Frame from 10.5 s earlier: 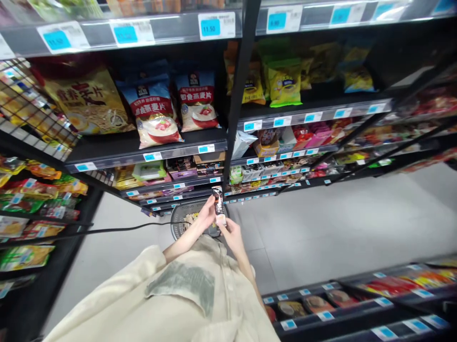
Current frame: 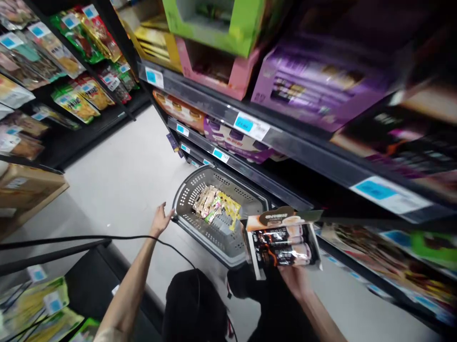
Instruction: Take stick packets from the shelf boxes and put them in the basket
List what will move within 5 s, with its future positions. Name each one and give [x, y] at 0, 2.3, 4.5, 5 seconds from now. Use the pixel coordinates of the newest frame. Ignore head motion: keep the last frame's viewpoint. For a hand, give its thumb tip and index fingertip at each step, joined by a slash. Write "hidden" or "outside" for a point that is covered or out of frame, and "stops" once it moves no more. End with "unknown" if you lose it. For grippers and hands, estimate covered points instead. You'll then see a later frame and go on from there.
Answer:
gray shopping basket: [220, 215] [154, 208] [147, 216] [138, 218]
black and orange coffee display box: [282, 244] [293, 231] [284, 232] [242, 215]
left hand: [173, 208]/[166, 202] [167, 230]/[165, 221] [154, 252]/[154, 244] [157, 254]/[158, 243]
right hand: [284, 254]/[285, 248] [281, 256]/[292, 250] [265, 252]/[274, 247] [237, 236]/[243, 230]

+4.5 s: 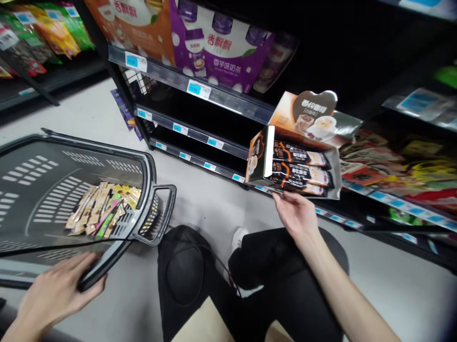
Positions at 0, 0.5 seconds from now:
gray shopping basket: [79, 209] [54, 211]
black and orange coffee display box: [300, 155] [240, 163]
right hand: [282, 194]/[291, 184] [239, 194]/[244, 184]

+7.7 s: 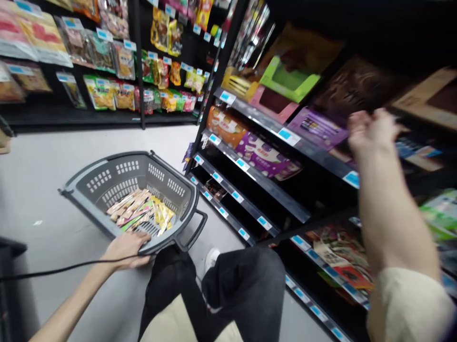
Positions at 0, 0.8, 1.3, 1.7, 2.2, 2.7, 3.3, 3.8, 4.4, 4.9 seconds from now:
gray shopping basket: [136, 201] [131, 202] [129, 203] [129, 197] [131, 195] [131, 194] [129, 195] stops
green display box: [289, 80] [289, 80] [288, 80] [304, 66] [311, 83] [285, 151] [239, 196] [230, 183] [229, 168] [229, 168]
right hand: [382, 111]/[385, 113] [294, 83]/[284, 88] [287, 90]/[280, 84] [302, 77]/[296, 75] [303, 109]/[298, 106] [283, 176]/[283, 172] [249, 217]/[246, 214] [230, 200]/[227, 196] [229, 173]/[228, 171] [227, 174]/[226, 172]

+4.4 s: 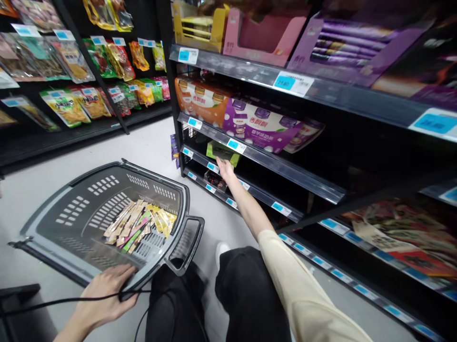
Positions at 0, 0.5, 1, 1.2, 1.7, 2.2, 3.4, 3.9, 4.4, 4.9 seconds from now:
gray shopping basket: [114, 223] [113, 221] [116, 225] [120, 218] [128, 220] [140, 223] [130, 230] stops
green stick packet: [134, 238] [134, 238] [134, 238] [134, 238] [134, 238] [136, 244] [155, 204] [173, 212] stops
left hand: [133, 288]/[136, 276] [133, 289]/[135, 275] [136, 290]/[138, 274] [137, 293]/[137, 279] [139, 297]/[134, 286] [156, 306]/[148, 291] [154, 277]/[160, 260] [159, 205]/[162, 204] [156, 204]/[157, 206] [156, 204]/[155, 206]
right hand: [224, 160]/[224, 158] [223, 163]/[221, 160] [221, 171]/[219, 166] [220, 171]/[218, 166] [161, 186]/[157, 183] [144, 240]/[142, 241] [154, 207]/[159, 215] [177, 222]/[179, 215] stops

